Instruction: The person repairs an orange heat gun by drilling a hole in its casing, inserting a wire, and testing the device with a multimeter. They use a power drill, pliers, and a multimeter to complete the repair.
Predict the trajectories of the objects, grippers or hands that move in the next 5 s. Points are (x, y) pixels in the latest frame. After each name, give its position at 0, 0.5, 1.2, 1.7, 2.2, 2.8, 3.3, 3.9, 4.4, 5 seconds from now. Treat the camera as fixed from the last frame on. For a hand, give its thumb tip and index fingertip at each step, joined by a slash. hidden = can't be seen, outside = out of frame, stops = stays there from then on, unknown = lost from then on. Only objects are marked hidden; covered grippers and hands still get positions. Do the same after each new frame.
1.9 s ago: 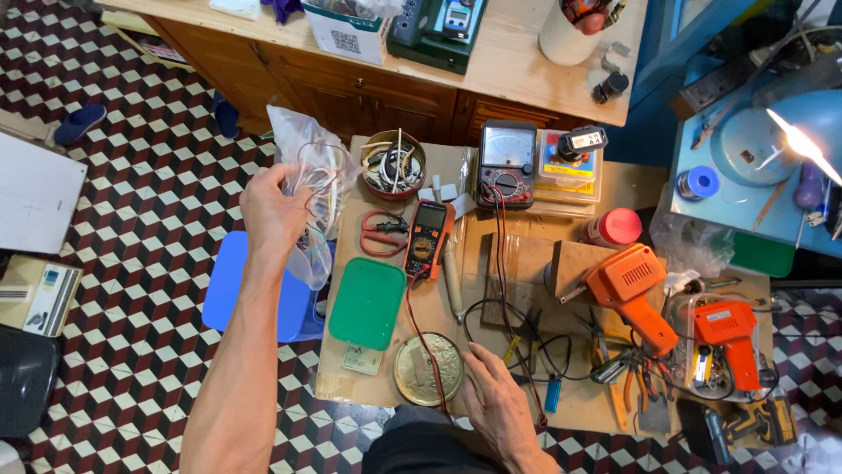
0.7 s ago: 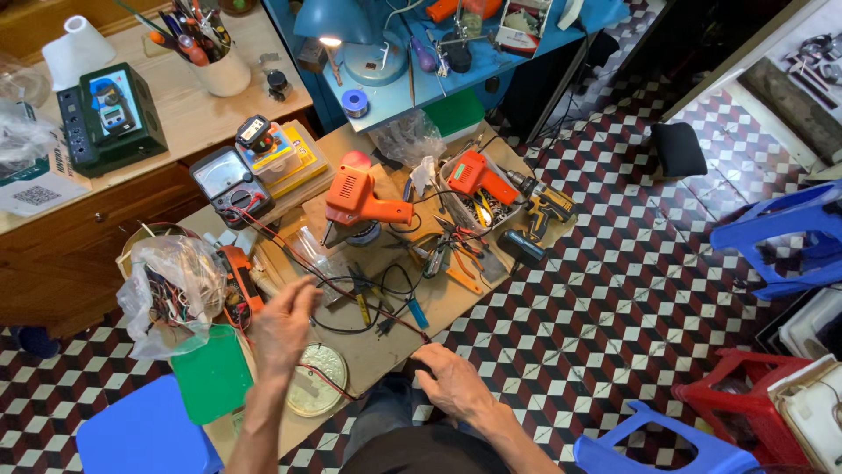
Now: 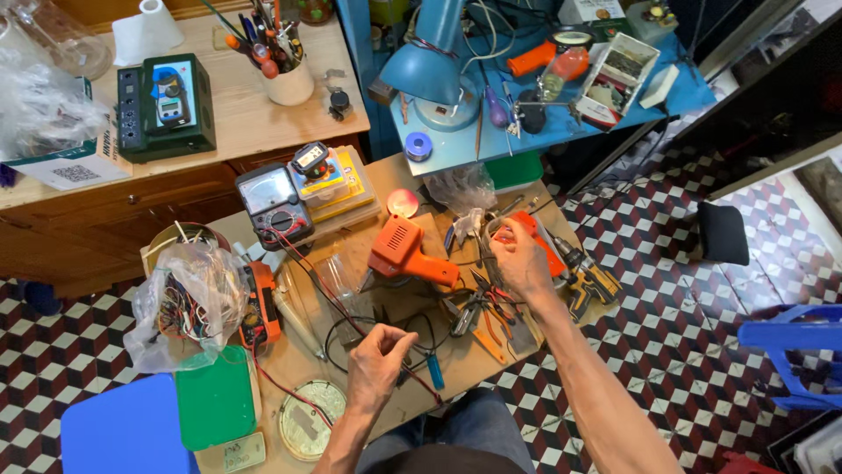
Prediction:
clear plastic bag of small parts: (460, 188) (459, 203) (503, 161) (457, 227) (423, 275) (418, 287) (416, 263) (412, 268) (410, 270) (418, 268)
left hand: (411, 336)/(404, 340) (354, 406)/(351, 405) (444, 194)/(424, 200) (419, 203)/(410, 187) (385, 260)/(382, 240) (339, 308)/(338, 277) (338, 284)/(330, 254) (341, 286)/(331, 255) (335, 286)/(326, 255) (348, 291)/(335, 257)
right hand: (495, 244)/(506, 223) (467, 217)/(475, 209) (557, 194)/(544, 184) (506, 309)/(498, 298) (480, 363)/(479, 348) (433, 279)/(446, 261) (430, 256)/(439, 257) (379, 273)/(375, 255) (378, 263)/(375, 251) (417, 304)/(399, 301)

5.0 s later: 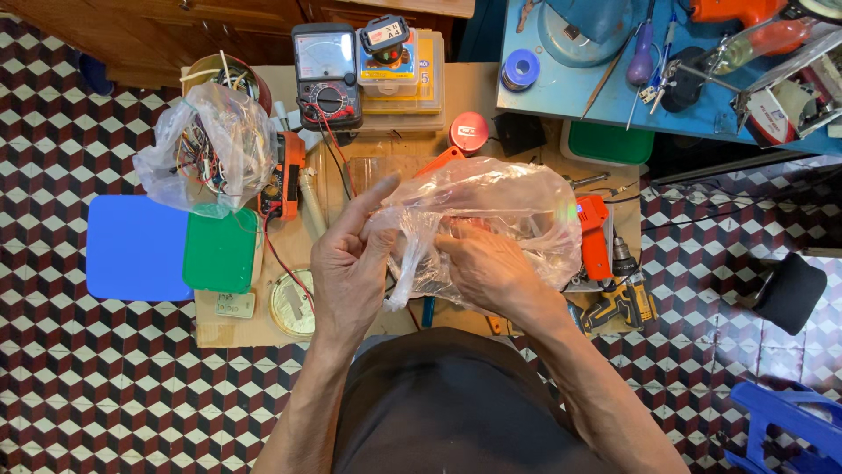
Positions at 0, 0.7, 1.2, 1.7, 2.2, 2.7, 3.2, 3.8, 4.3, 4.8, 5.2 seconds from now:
clear plastic bag of small parts: (476, 226) (239, 238) (303, 251) (284, 246) stops
left hand: (392, 226)/(391, 180) (135, 255)/(124, 229) (326, 261)/(311, 243) (391, 260)/(402, 248) (385, 233)/(381, 229) (404, 158)/(402, 164) (423, 139)/(419, 145) (441, 148)/(435, 149) (441, 151)/(434, 153) (422, 144)/(428, 155) (424, 156)/(425, 158)
right hand: (455, 257)/(437, 245) (365, 225)/(356, 203) (473, 220)/(472, 215) (412, 256)/(403, 261) (439, 238)/(452, 224) (417, 216)/(472, 155) (433, 235)/(469, 179) (442, 241)/(466, 188) (442, 239)/(468, 188) (442, 242)/(468, 193) (442, 242)/(461, 196)

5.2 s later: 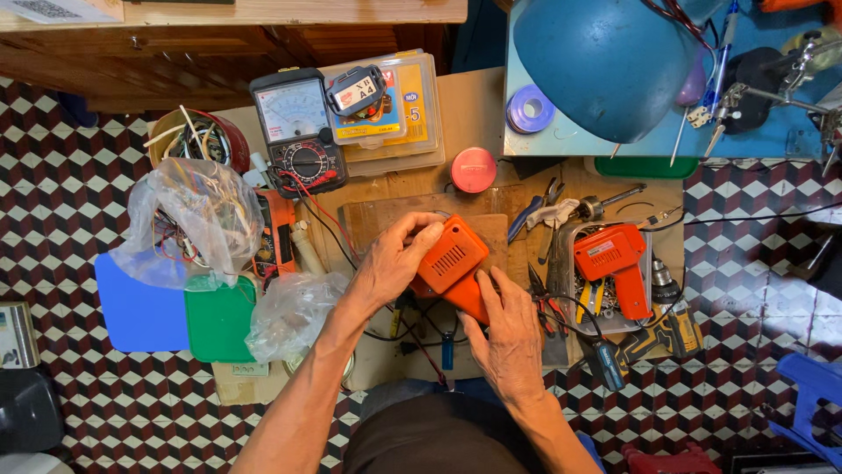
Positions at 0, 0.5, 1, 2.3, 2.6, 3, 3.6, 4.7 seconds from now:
orange heat gun with vented casing: (453, 262) (455, 267) (450, 267) (455, 272) (452, 272) (449, 274) (447, 281) (427, 292)
metal wire tool with loop handle: (682, 129) (682, 129) hidden (701, 108) (694, 107) (712, 89) (543, 266) (502, 231)
left hand: (435, 229)/(437, 216) (466, 262)/(448, 222) (458, 254)/(456, 215) (452, 248)/(435, 211) (447, 249)/(433, 213) (445, 252)/(435, 215) (444, 257)/(436, 225) (436, 264)/(426, 236)
right hand: (464, 320)/(483, 271) (466, 318)/(475, 278) (473, 328)/(482, 282) (681, 144)/(689, 154) (672, 140)/(667, 144) (667, 124)/(660, 122) (502, 253)/(505, 240) (460, 244)/(463, 231)

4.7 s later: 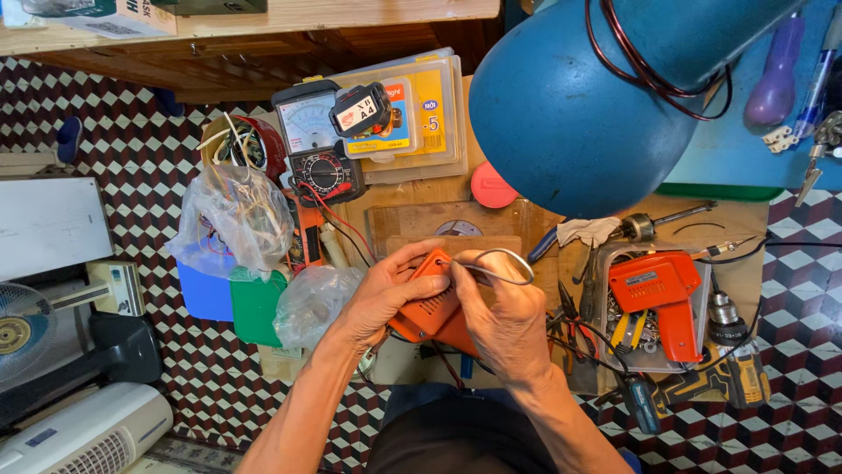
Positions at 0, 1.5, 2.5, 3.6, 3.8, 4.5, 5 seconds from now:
metal wire tool with loop handle: (495, 267) (474, 275) (476, 277) (477, 269) (474, 265) (479, 276) (467, 284)

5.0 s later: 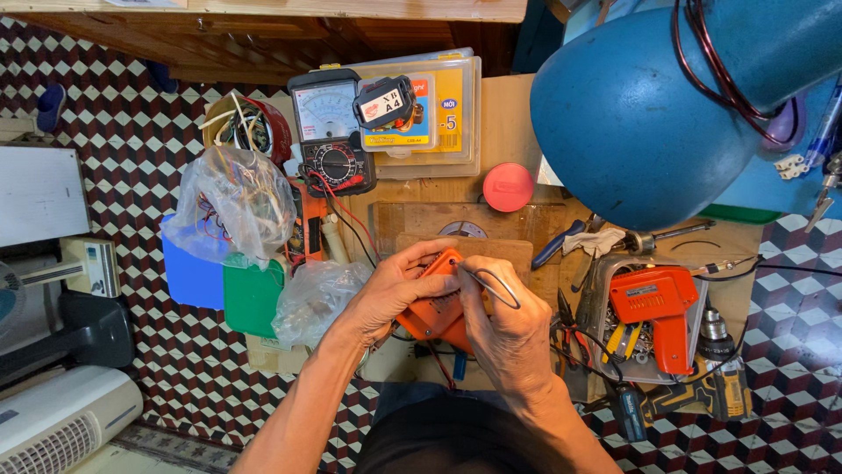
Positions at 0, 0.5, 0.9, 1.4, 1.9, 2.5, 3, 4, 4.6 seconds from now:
orange heat gun with vented casing: (438, 304) (437, 303) (453, 301) (442, 329) (433, 366) (426, 418) (437, 447) (377, 458) outside
metal wire tool with loop handle: (492, 284) (501, 280) (582, 260) (576, 199) stops
yellow and black cordless drill: (697, 391) (697, 391) (697, 391) (697, 391) (697, 391) (738, 419) outside (547, 431) (526, 424)
left hand: (450, 283)/(454, 245) (450, 282)/(455, 243) (449, 280)/(454, 242) (434, 303)/(444, 261) (428, 342)/(438, 295) (425, 392)/(444, 342) (416, 447)/(447, 386) (321, 447)/(391, 358) (344, 470)/(418, 382)
right hand: (464, 278)/(467, 265) (467, 275)/(471, 265) (552, 271)/(553, 258) (660, 327)/(661, 309) (682, 391)/(682, 394) (682, 384)/(712, 399) outside (507, 400)/(519, 387) (498, 399)/(511, 392)

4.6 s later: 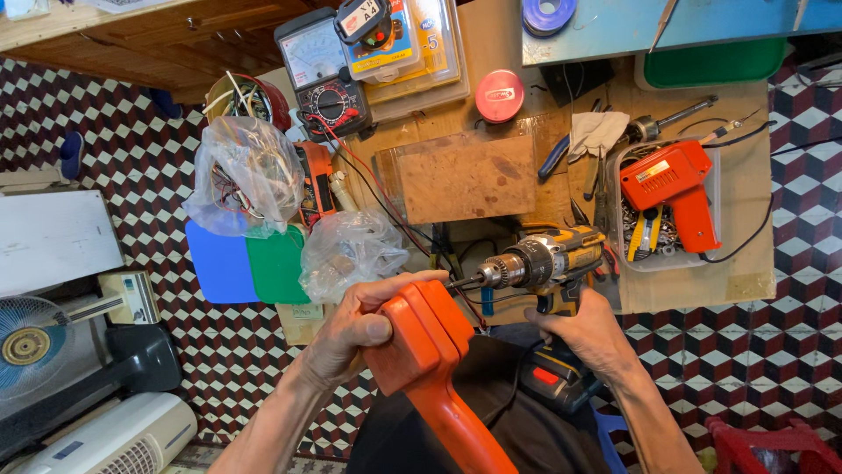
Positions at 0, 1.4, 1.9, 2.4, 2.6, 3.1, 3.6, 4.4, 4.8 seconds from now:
orange heat gun with vented casing: (424, 355) (514, 347) (518, 334) (514, 318) (514, 318) (477, 345) (460, 348) (485, 351) (484, 337)
yellow and black cordless drill: (555, 276) (528, 254) (528, 248) (531, 246) (528, 248) (503, 293) (488, 291) (487, 252) (487, 252)
left hand: (386, 325)/(446, 280) (516, 320)/(532, 272) (520, 303)/(536, 263) (519, 285)/(533, 257) (517, 282)/(533, 256) (467, 320)/(477, 284) (446, 326)/(457, 283) (483, 334)/(485, 282) (480, 318)/(486, 271)
right hand: (529, 315)/(542, 309) (501, 294)/(491, 292) (501, 293)/(491, 290) (500, 288)/(489, 287) (498, 286)/(487, 285) (495, 304)/(484, 295) (479, 294)/(480, 283) (512, 277)/(508, 262) (587, 114)/(588, 112)

